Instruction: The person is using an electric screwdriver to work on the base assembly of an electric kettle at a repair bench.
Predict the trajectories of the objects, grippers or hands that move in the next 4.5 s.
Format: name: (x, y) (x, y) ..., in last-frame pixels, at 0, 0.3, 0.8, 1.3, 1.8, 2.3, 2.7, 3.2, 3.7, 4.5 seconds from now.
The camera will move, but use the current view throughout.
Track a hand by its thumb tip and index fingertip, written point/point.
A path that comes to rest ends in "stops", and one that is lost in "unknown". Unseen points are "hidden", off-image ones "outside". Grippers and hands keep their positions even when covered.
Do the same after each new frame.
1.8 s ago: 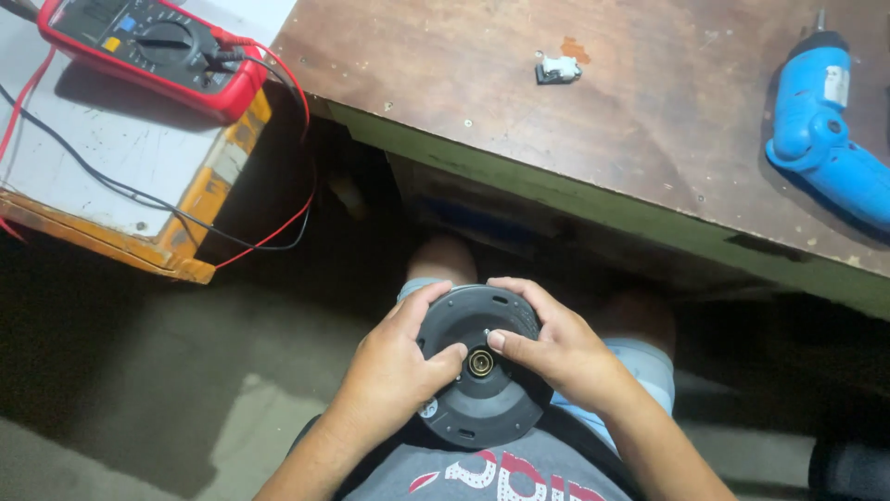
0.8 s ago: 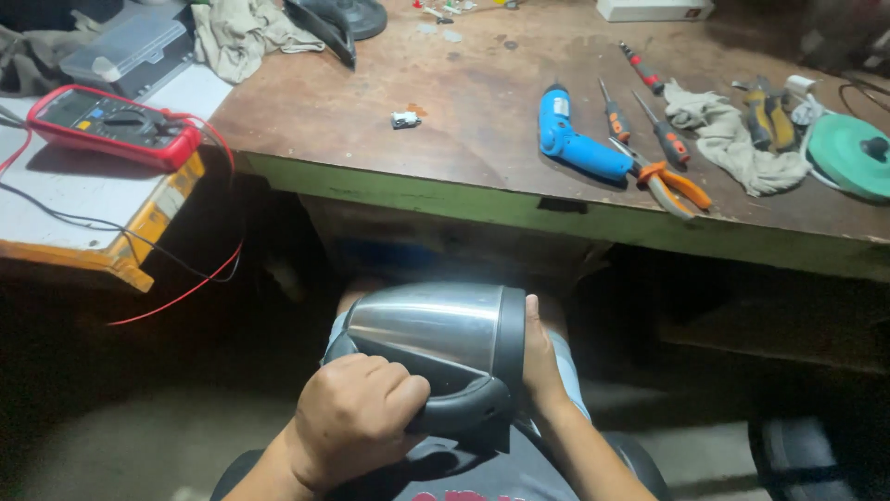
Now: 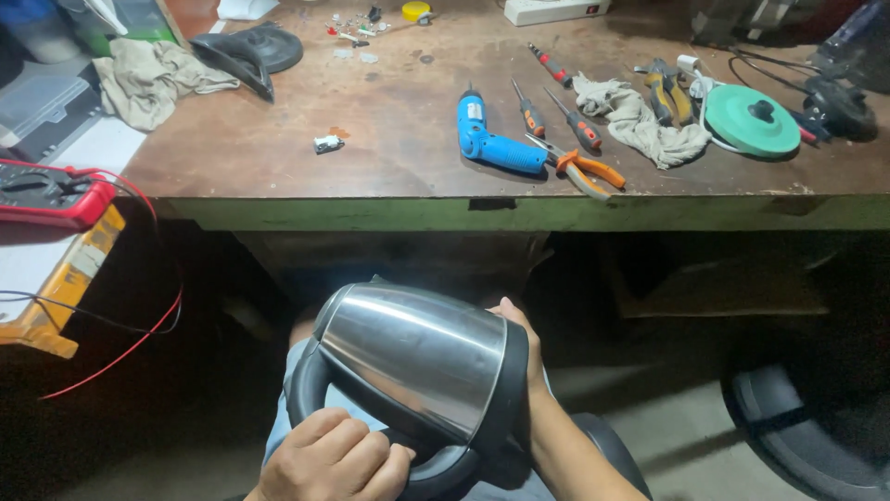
stainless steel electric kettle: (417, 373) (411, 364) (410, 364) (421, 368) (405, 372) (395, 382) (378, 381) (361, 364) (359, 361) (363, 356)
left hand: (401, 430)/(390, 461) (415, 407)/(409, 426) (421, 402)/(389, 437) (419, 447)/(398, 474) (474, 467)/(416, 466) (462, 459)/(411, 470) (435, 451)/(391, 461) (418, 414)/(388, 422) (426, 392)/(393, 411) (414, 375)/(376, 365)
right hand: (530, 265)/(519, 315) (532, 295)/(524, 332) (533, 294)/(525, 331) (524, 300)/(515, 347) (503, 301)/(494, 346) (492, 301)/(481, 342) (455, 311)/(439, 338) (401, 293)/(381, 298) (402, 296)/(389, 310) (412, 296)/(396, 309)

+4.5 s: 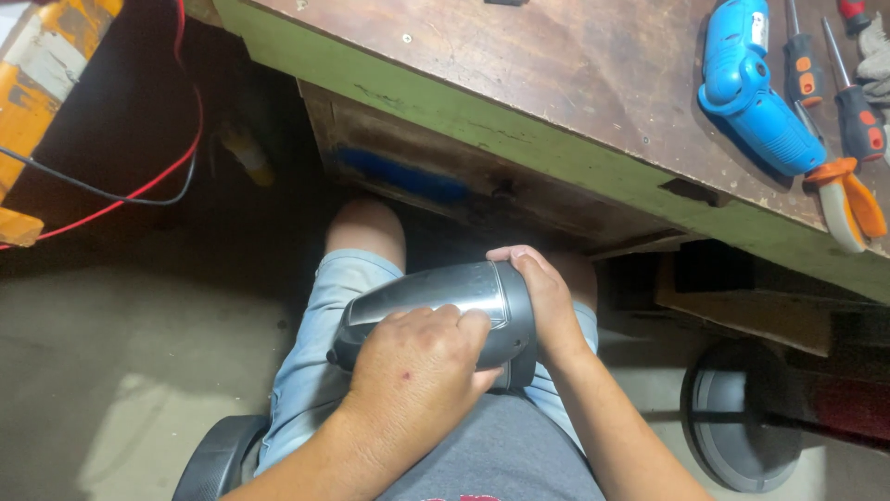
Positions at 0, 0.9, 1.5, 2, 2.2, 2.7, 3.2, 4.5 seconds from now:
stainless steel electric kettle: (438, 317) (385, 301) (345, 290) (353, 289) (359, 289) (374, 297) (384, 312) (359, 325)
left hand: (503, 370)/(464, 349) (382, 253)/(382, 245) (320, 231)/(337, 201) (299, 246)/(313, 231) (280, 233)/(314, 238) (318, 262)/(318, 238) (342, 281)/(345, 251) (380, 392)/(346, 339)
right hand: (517, 259)/(486, 262) (438, 241)/(419, 218) (371, 270)/(375, 220) (345, 274)/(351, 221) (348, 286)/(353, 230) (360, 319)/(327, 213) (392, 348)/(361, 241) (394, 433)/(374, 266)

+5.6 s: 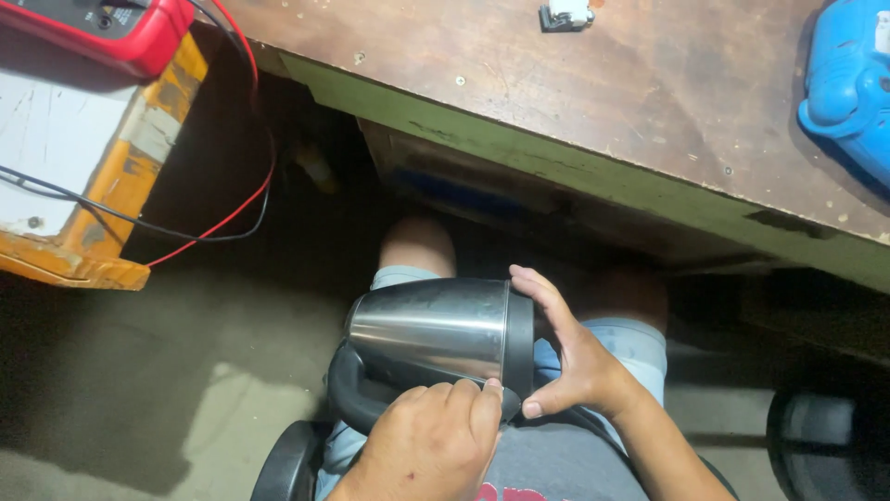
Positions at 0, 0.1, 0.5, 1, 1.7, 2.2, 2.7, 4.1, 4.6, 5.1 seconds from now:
stainless steel electric kettle: (438, 341) (441, 341) (444, 336) (464, 309) (461, 342) (471, 363) (477, 367) (470, 368) (452, 368) (452, 367)
blue electric screwdriver: (850, 90) (850, 90) (850, 90) (854, 105) (762, 339) (697, 352) (691, 331) (664, 326) (636, 333) (635, 333)
small silver screw: hidden hidden hidden (484, 288) (465, 304) (488, 320) (502, 321) (502, 321) (481, 317) (478, 317)
small silver screw: hidden hidden hidden (447, 322) (439, 345) hidden hidden hidden hidden hidden
small silver screw: hidden hidden hidden (499, 336) (497, 347) (507, 371) hidden hidden hidden hidden
left hand: (493, 389)/(478, 415) (496, 388)/(481, 413) (487, 431)/(487, 378) (372, 332)/(383, 297) (409, 364)/(410, 287) (455, 337)/(499, 300) (467, 341)/(508, 304) (465, 346)/(505, 302) (446, 351)/(500, 312) (464, 345)/(495, 304)
right hand: (526, 414)/(514, 279) (529, 413)/(516, 279) (539, 409)/(531, 270) (852, 173)/outside (802, 399)/(788, 314) (756, 412)/(715, 305) (749, 390)/(714, 285) (734, 389)/(701, 259) (704, 400)/(675, 253) (697, 401)/(673, 256)

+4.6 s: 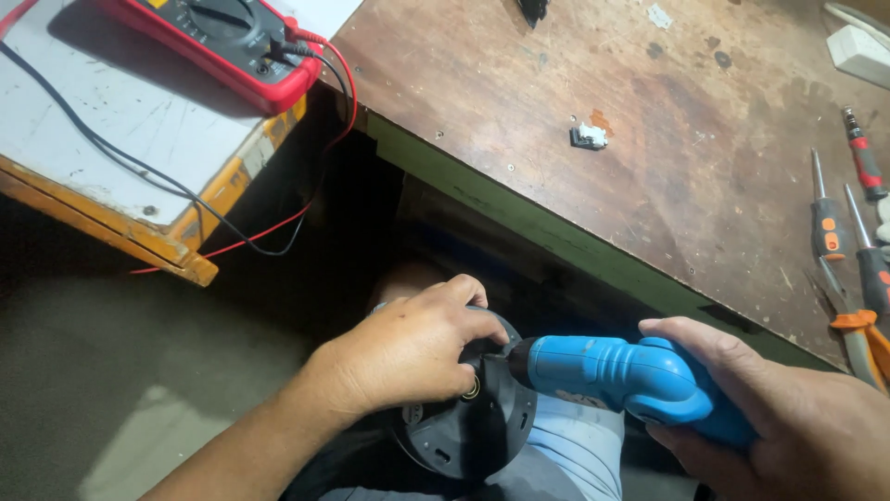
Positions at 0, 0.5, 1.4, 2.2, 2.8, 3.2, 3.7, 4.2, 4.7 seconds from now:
stainless steel electric kettle: (462, 394) (463, 393) (461, 386) (475, 392) (470, 382) (482, 364) (453, 371) (466, 358) (460, 360)
blue electric screwdriver: (626, 377) (626, 376) (685, 365) (715, 363) (797, 192) (821, 179) stops
small white and black switch: (588, 136) (588, 136) (588, 136) (588, 136) (588, 136) (574, 114) (536, 89) stops
small silver screw: (485, 354) (484, 353) (497, 341) hidden hidden hidden hidden (540, 232) (652, 105)
small silver screw: hidden hidden (490, 396) (491, 403) (487, 403) hidden hidden hidden (472, 394)
left hand: (461, 376)/(507, 349) (476, 373)/(506, 341) (478, 355)/(479, 354) (488, 342)/(471, 342) (485, 332)/(463, 324) (474, 329)/(462, 328) (458, 311)/(446, 313) (469, 313)/(456, 315) (462, 328)/(450, 329)
right hand: (670, 444)/(654, 318) (665, 444)/(653, 320) (725, 430)/(715, 320) (737, 423)/(729, 330) (787, 208)/(774, 218) (570, 133)/(573, 113) (469, 318)/(479, 305) (540, 239)/(548, 241) (677, 119)/(679, 107)

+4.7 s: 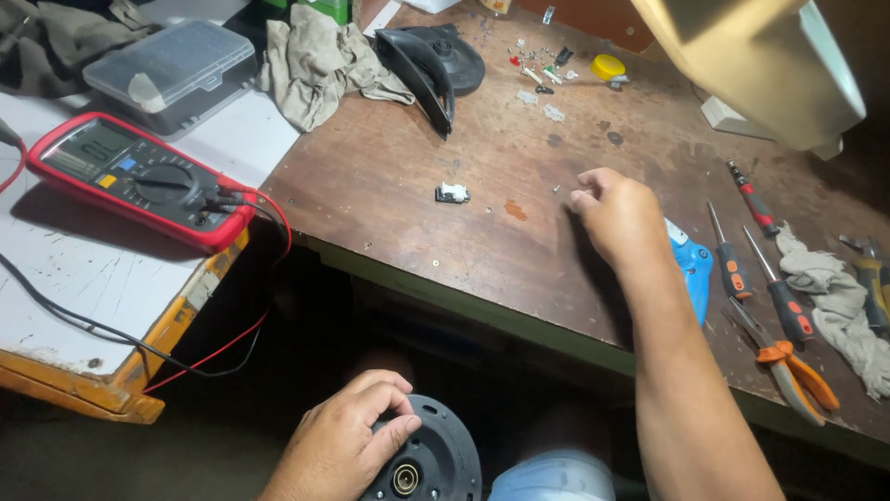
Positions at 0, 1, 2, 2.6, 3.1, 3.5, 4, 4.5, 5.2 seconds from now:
stainless steel electric kettle: (417, 456) (439, 494) (439, 498) (438, 497) (442, 498) (443, 498) (441, 500) stops
blue electric screwdriver: (687, 264) (669, 495) outside outside outside outside outside outside outside
small silver screw: hidden (424, 495) (441, 493) (442, 491) (435, 498) (431, 499) (436, 499) outside outside
small silver screw: (432, 491) outside hidden hidden hidden hidden hidden hidden hidden
left hand: (415, 423)/(405, 425) (415, 456)/(447, 419) (418, 457)/(448, 420) (415, 457)/(446, 421) (420, 456)/(453, 423) (421, 456)/(453, 433) (424, 467)/(452, 449) outside/(437, 496) outside
right hand: (579, 199)/(581, 188) (708, 468)/(682, 499) outside/(636, 468) outside/(636, 458) outside/(584, 454) outside/(575, 458) outside/(587, 446) outside/(603, 447) outside/(613, 441)

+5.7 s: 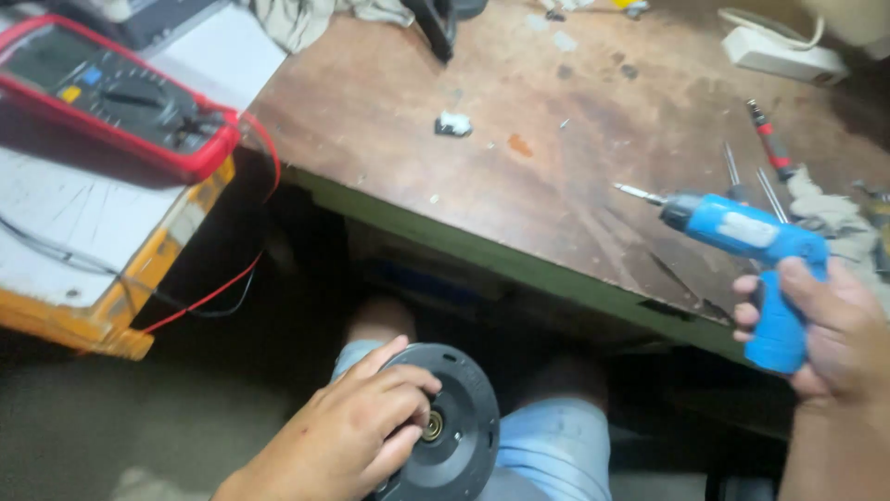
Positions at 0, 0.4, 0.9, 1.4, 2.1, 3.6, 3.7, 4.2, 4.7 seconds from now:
stainless steel electric kettle: (431, 423) (436, 413) (429, 405) (434, 395) (437, 420) (438, 444) (439, 445) (436, 445) (426, 446)
blue electric screwdriver: (758, 248) (710, 219) (744, 208) (744, 208) (762, 266) (575, 478) (567, 480) stops
small silver screw: (426, 416) (430, 401) (435, 383) (579, 125) (591, 143) stops
small silver screw: (458, 434) (464, 427) (459, 427) (455, 427) (466, 431) (476, 442) (477, 444) (472, 445) (452, 441)
left hand: (416, 431)/(412, 431) (432, 399)/(421, 412) (430, 399)/(425, 403) (426, 420)/(429, 389) (426, 421)/(446, 368) (426, 435)/(449, 379) (427, 437)/(451, 381) (422, 437)/(448, 383) (436, 454)/(466, 406)
right hand: (781, 268)/(761, 234) (699, 248)/(736, 227) (451, 373)/(455, 371) (589, 134)/(599, 137) (727, 275)/(729, 237) outside/(633, 422) outside/(626, 418) outside/(621, 421) outside/(603, 426)

